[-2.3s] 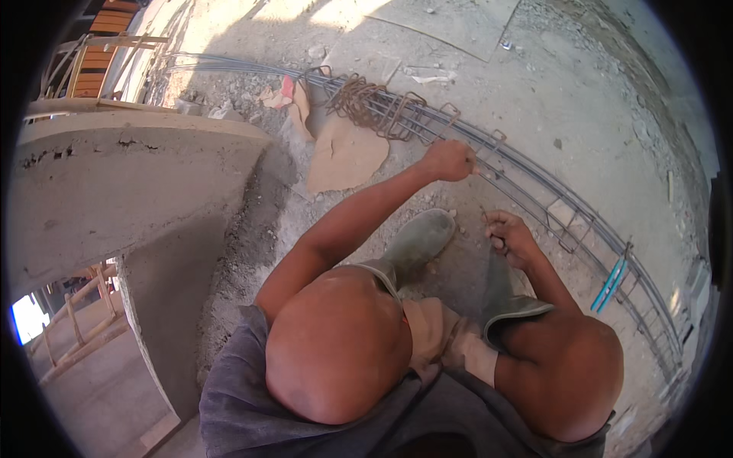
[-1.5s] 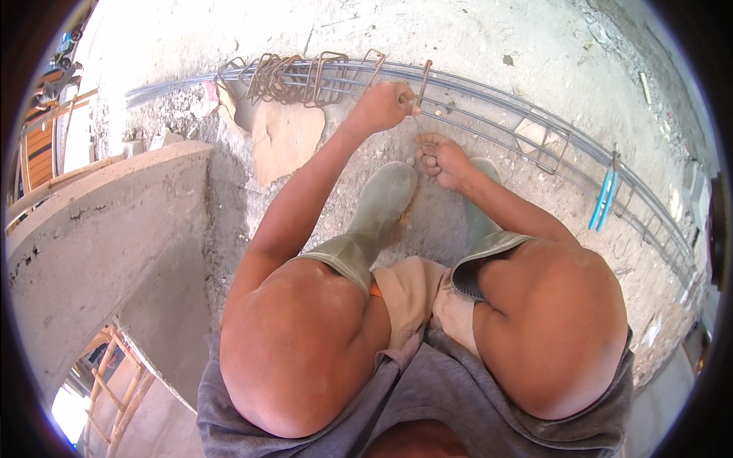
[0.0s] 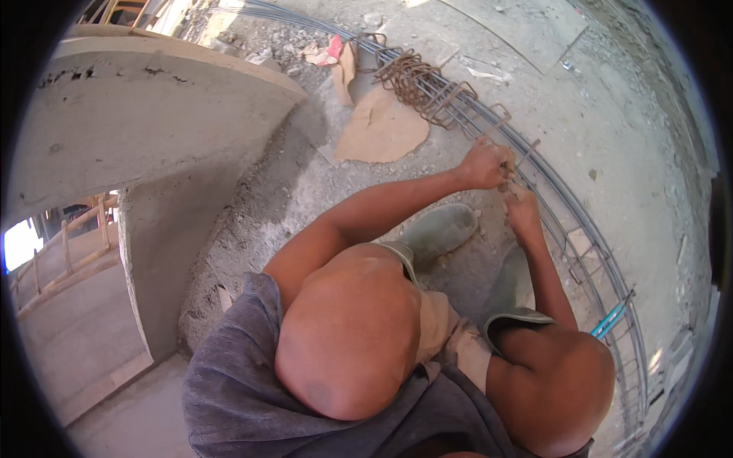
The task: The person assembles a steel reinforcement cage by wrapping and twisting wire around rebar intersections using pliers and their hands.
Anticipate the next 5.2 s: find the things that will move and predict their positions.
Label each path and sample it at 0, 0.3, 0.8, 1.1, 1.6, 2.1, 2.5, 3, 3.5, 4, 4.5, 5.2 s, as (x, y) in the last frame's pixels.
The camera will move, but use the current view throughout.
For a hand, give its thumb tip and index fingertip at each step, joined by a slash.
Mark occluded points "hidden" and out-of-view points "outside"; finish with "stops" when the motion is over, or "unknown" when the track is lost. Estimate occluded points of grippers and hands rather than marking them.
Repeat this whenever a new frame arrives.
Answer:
blue-handled pliers: (614, 316) (614, 316) (614, 316) (614, 316) (614, 316) (614, 316) (614, 316) (614, 316) (614, 316) (602, 325) (602, 287) (534, 202)
left hand: (502, 174)/(499, 171) (509, 176)/(501, 171) (506, 175)/(501, 172) (508, 176)/(502, 172) (506, 176)/(502, 169) (492, 181)/(498, 176) (494, 187)/(502, 182) (499, 183)/(502, 179) (493, 179)/(498, 173) (501, 184)/(530, 160) (499, 180)/(528, 155) (505, 190)/(531, 154)
right hand: (501, 192)/(493, 189) (519, 178)/(526, 179) (519, 177)/(536, 180) (521, 179)/(537, 179) (510, 220)/(509, 211) (497, 196)/(495, 193) (498, 202)/(496, 197) (527, 187)/(530, 190) (522, 208)/(520, 220) (590, 324)/(618, 324) (590, 299)/(594, 291) (551, 233)/(556, 220)

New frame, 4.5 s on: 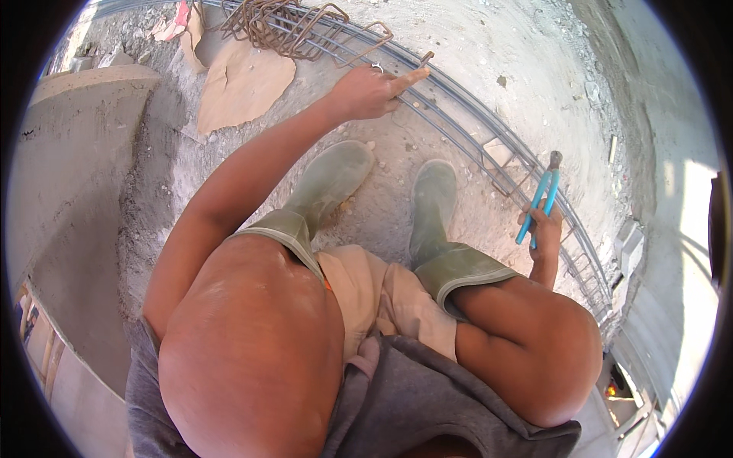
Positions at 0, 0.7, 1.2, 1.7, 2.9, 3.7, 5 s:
blue-handled pliers: (543, 197) (441, 118) (441, 120) (431, 123) (433, 164) (445, 160) (428, 145)
left hand: (395, 101)/(426, 68) (404, 110)/(429, 66) (405, 112)/(426, 68) (409, 106)/(424, 67) (424, 165)/(424, 160) (443, 159)/(445, 153) (432, 77)/(408, 70)
right hand: (531, 210)/(533, 201) (470, 148)/(473, 133) (474, 161)/(477, 147) (449, 159)/(456, 144) (436, 195)/(445, 180) (453, 190)/(477, 172) (448, 188)/(457, 171)

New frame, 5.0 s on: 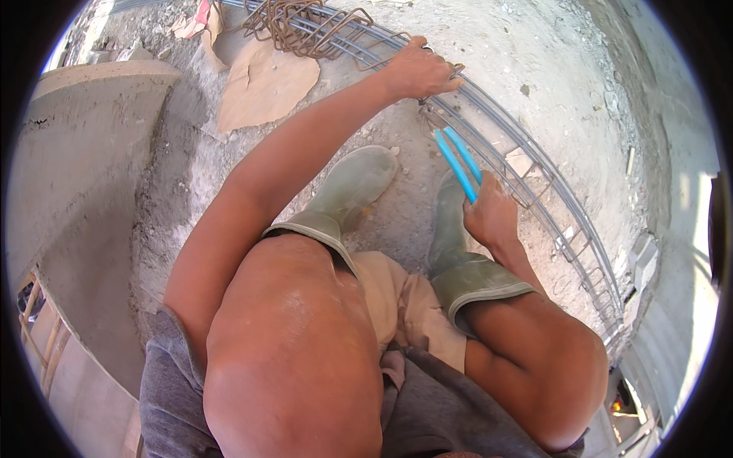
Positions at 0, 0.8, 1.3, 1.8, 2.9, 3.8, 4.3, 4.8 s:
blue-handled pliers: (454, 153) (440, 164) (443, 183) (461, 173) (452, 170) (440, 179) (449, 183) (450, 208)
left hand: (457, 84)/(433, 76) (455, 89)/(439, 67) (440, 187)/(451, 183) (461, 172)/(459, 168) (464, 165)/(466, 161) (459, 169)/(461, 166) (456, 169)/(459, 168) (457, 176)/(458, 166)
right hand: (471, 198)/(480, 180) (446, 202)/(437, 203) (438, 216)/(426, 218) (467, 209)/(483, 176) (467, 205)/(486, 196) (453, 207)/(462, 188) (455, 205)/(461, 187) (487, 178)/(466, 174)

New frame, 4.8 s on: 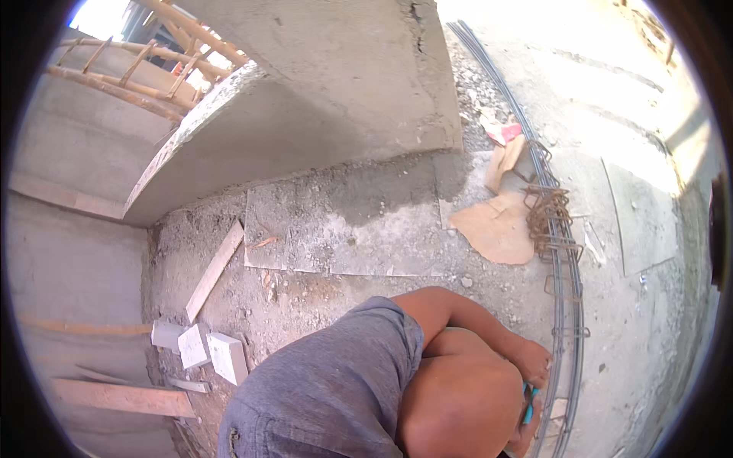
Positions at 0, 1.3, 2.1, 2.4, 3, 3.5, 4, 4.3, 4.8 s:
short thin tie wire: hidden hidden hidden hidden hidden hidden hidden (664, 344) (556, 362)
left hand: (528, 384)/(534, 379) (533, 390)/(532, 390) (538, 383)/(545, 386) (539, 378)/(546, 381) (586, 354)/(587, 350) (661, 335)/(657, 327) unknown
right hand: (540, 399)/(531, 388) (545, 403)/(544, 400) (548, 408)/(552, 399) (560, 404)/(563, 395) (561, 399)/(560, 397) (606, 386)/(612, 366) (679, 350)/(689, 330) (651, 352)/(649, 339) (554, 367)/(556, 360)

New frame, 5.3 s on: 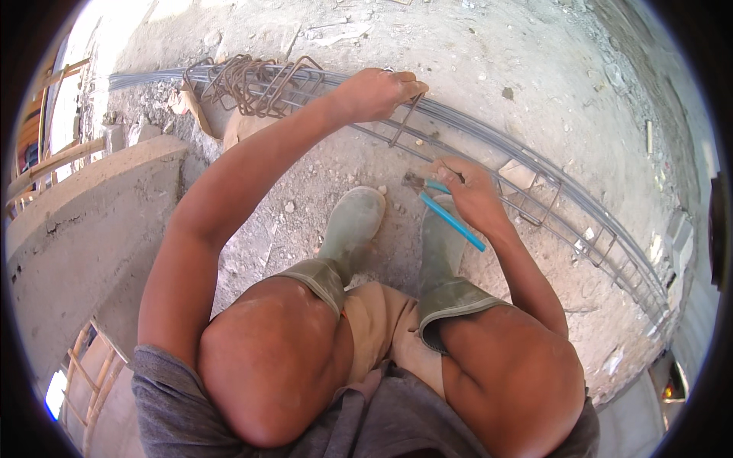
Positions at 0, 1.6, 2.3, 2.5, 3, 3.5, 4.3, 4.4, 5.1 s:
long steel rebar cage: (405, 121) (405, 121) (422, 116) (419, 113) (448, 71) (436, 74) (439, 74) (427, 73) (435, 72)
bunch of rusty stirrups: (252, 85) (252, 85) (270, 77) (248, 80) (267, 29) (283, 35) (283, 35) (270, 41) (285, 35)
short thin tie wire: (441, 167) (481, 134) (489, 118) (500, 108) (535, 69) (503, 71) (534, 77) (526, 75) (542, 100)
left hand: (400, 100)/(428, 92) (239, 81)/(230, 79) (245, 49)/(248, 56) (224, 52)/(222, 57) (228, 1)/(232, 8) (249, 15)/(256, 20) (256, 30)/(260, 40) (242, 35)/(237, 41) (240, 42)/(237, 45)
right hand: (442, 172)/(436, 172) (480, 153)/(475, 148) (499, 134)/(502, 136) (506, 127)/(508, 130) (544, 97)/(547, 108) (518, 90)/(520, 98) (541, 95)/(543, 96) (539, 94)/(542, 94) (553, 124)/(555, 120)

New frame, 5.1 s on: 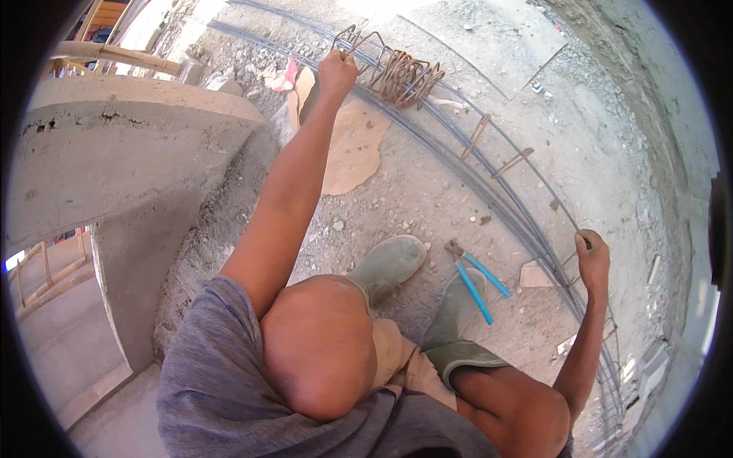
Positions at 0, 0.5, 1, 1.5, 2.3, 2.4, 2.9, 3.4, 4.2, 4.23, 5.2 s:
bunch of rusty stirrups: (404, 78) (404, 79) (406, 78) (406, 78) (402, 75) (390, 69) (396, 69) stops
short thin tie wire: (576, 215) (573, 230) (569, 234) (567, 239) (564, 240) (560, 236) (562, 235) (562, 238) stops
left hand: (354, 58)/(348, 58) (390, 79)/(371, 76) (407, 66)/(396, 65) (390, 69)/(372, 67) (386, 58)/(376, 61) (378, 57)/(366, 49) (400, 68)/(393, 69) (376, 83)/(365, 83) (405, 77)/(396, 77) (407, 77)/(398, 77) (397, 86)/(389, 82)
right hand: (578, 237)/(580, 234) (576, 250)/(576, 249) (571, 255)/(571, 254) (570, 261)/(570, 257) (566, 262)/(565, 259) (564, 261)/(563, 258) (562, 261)/(561, 257) (562, 262)/(561, 259) stops

